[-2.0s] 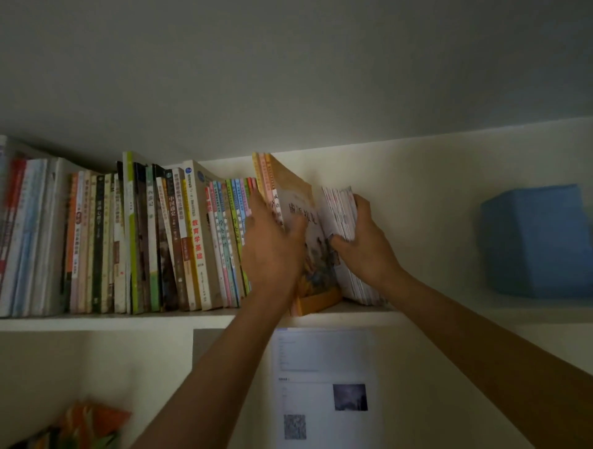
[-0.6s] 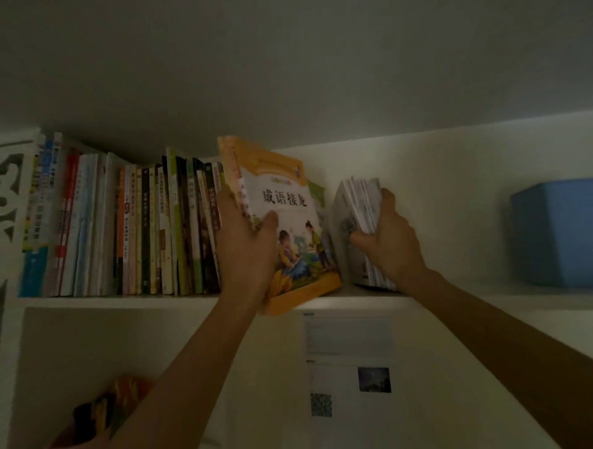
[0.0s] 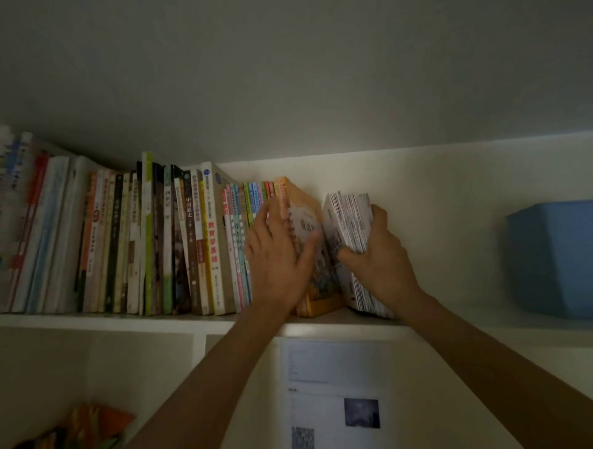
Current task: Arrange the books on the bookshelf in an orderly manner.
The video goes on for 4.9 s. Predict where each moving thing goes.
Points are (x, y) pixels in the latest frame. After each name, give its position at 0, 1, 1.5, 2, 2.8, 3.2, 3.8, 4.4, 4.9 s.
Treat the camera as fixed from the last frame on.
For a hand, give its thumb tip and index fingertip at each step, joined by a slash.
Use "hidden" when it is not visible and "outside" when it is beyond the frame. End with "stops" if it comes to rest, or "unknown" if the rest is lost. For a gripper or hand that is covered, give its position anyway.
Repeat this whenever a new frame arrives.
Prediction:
bunch of orange idiom books: (304, 245) (295, 251) (244, 197) stops
stack of thin white booklets: (357, 250) (331, 258) (331, 258) (318, 246) stops
orange idiom story book with white spine: (184, 243) (184, 243) (184, 243) (184, 243) (184, 243) (184, 243) (184, 243) (184, 243) (175, 234)
left hand: (317, 229)/(272, 192) (306, 265)/(294, 206) (320, 281)/(295, 210) (261, 278)/(251, 224) (175, 276)/(144, 212) (153, 290)/(126, 214) (149, 220)/(143, 189) (162, 216)/(157, 195) (162, 210)/(163, 218)
right hand: (338, 247)/(360, 204) (296, 267)/(328, 210) (310, 260)/(338, 212) (304, 279)/(300, 245) (191, 267)/(219, 259) (181, 272)/(213, 234) (165, 203)/(178, 167) (172, 183)/(149, 169) (170, 189)/(183, 178)

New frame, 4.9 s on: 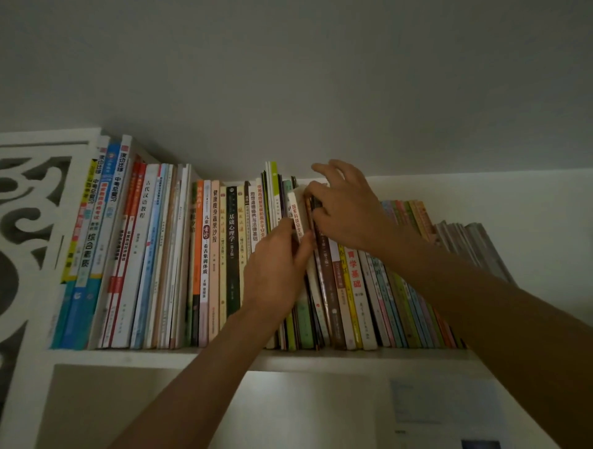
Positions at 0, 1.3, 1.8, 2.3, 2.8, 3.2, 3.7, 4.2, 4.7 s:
orange idiom story book with white spine: (306, 255) (291, 245) (327, 198) (332, 234) (360, 269) (369, 276) (361, 271) stops
set of pastel-spined children's books: (412, 305) (412, 305) (436, 254) (429, 263) (430, 265) (431, 264) (416, 251) stops
left hand: (310, 228)/(306, 237) (281, 183)/(276, 186) (301, 137)/(296, 138) (315, 172)/(298, 164) (362, 216)/(335, 170) (415, 317)/(365, 218) (404, 303)/(367, 223) (411, 308)/(360, 238) (318, 249)/(318, 220)
right hand: (317, 205)/(307, 193) (353, 283)/(384, 224) (362, 271)/(419, 209) (375, 273)/(428, 209) (383, 275)/(436, 210) (397, 282)/(436, 213) (403, 282)/(442, 209) (426, 284)/(489, 219) (347, 282)/(366, 238)

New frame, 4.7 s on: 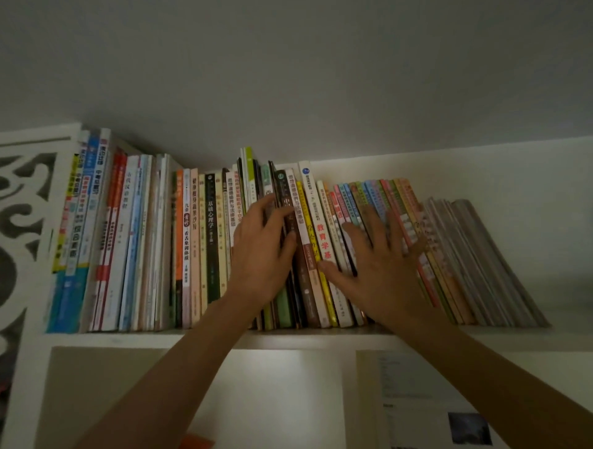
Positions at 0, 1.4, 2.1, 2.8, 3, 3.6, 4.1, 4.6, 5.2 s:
thin yellow book: (315, 250) (279, 195) (285, 201) (325, 221) (337, 246) stops
set of pastel-spined children's books: (375, 218) (375, 218) (375, 218) (390, 221) (390, 252) stops
left hand: (293, 231)/(292, 203) (283, 182)/(267, 151) (295, 189)/(289, 157) (327, 194)/(297, 170) (358, 217)/(307, 174) (367, 260)/(317, 185) (308, 264)/(275, 210) (316, 307)/(252, 226) (297, 290)/(250, 220)
right hand: (319, 262)/(343, 219) (374, 252)/(409, 205) (343, 265)/(382, 204) (354, 261)/(392, 204) (375, 251)/(394, 202) (408, 249)/(455, 186) (332, 257)/(348, 222) (319, 280)/(342, 301) (305, 288)/(311, 304)

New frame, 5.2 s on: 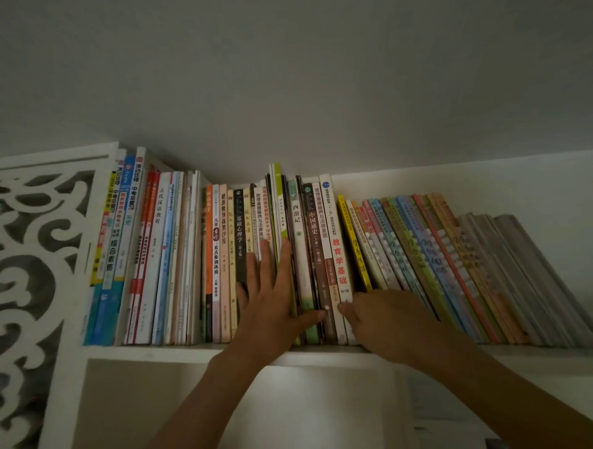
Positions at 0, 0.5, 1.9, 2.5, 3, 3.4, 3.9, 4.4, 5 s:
bunch of white and lime-green magazines: (280, 222) (280, 222) (286, 249) (279, 242) (271, 232) (261, 237) (136, 200) (40, 241) (39, 242)
left hand: (327, 307)/(281, 235) (308, 315)/(274, 234) (289, 181)/(280, 162) (297, 205)/(278, 193) (282, 197)/(271, 199) (265, 239)/(253, 206) (142, 212)/(137, 167) (35, 234)/(37, 195) (42, 230)/(39, 199)
right hand: (336, 304)/(342, 321) (310, 290)/(324, 210) (271, 264)/(291, 224) (279, 263)/(288, 220) (305, 263)/(305, 239) (286, 280)/(281, 254) (179, 246)/(190, 232) (181, 256)/(228, 221) (206, 264)/(236, 234)

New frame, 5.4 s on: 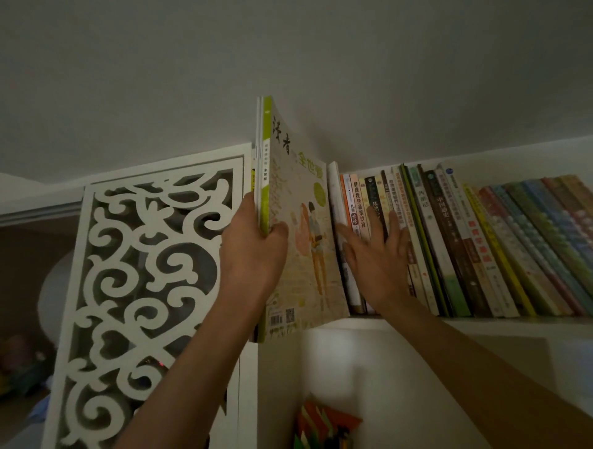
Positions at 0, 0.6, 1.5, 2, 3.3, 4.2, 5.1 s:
bunch of white and lime-green magazines: (296, 222) (314, 214) (327, 219) (337, 229) (349, 234) (349, 231) (356, 238)
left hand: (279, 216)/(277, 192) (297, 210)/(295, 184) (312, 213)/(301, 185) (319, 226)/(306, 199) (362, 230)/(321, 187) (359, 238)/(336, 206) (363, 258)/(339, 223)
right hand: (347, 249)/(345, 225) (349, 244)/(352, 222) (349, 250)/(352, 220) (350, 251)/(356, 222) (347, 217)/(341, 186) (359, 245)/(358, 205) (392, 242)/(410, 207)

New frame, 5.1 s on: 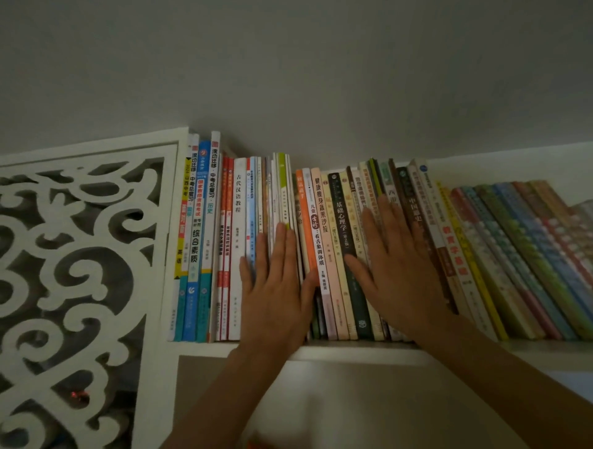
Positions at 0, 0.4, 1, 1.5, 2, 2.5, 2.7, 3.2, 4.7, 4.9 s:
bundle of dark magazines with a cream book: (372, 183) (372, 183) (372, 183) (372, 183) (390, 251) (405, 233) (405, 213) (417, 220) (279, 242) (266, 245)
left hand: (312, 269)/(285, 225) (329, 252)/(305, 204) (364, 188)/(334, 157) (369, 192)/(337, 169) (364, 197)/(344, 154) (422, 225)/(380, 190) (418, 224)/(367, 190) (410, 210)/(386, 181) (282, 237)/(260, 203) (272, 239)/(251, 198)
right hand: (348, 249)/(370, 209) (384, 244)/(394, 212) (367, 173)/(364, 146) (362, 176)/(362, 156) (359, 177)/(357, 161) (385, 141)/(357, 139) (395, 139)/(363, 128) (396, 221)/(387, 190) (333, 250)/(406, 201) (335, 250)/(407, 202)

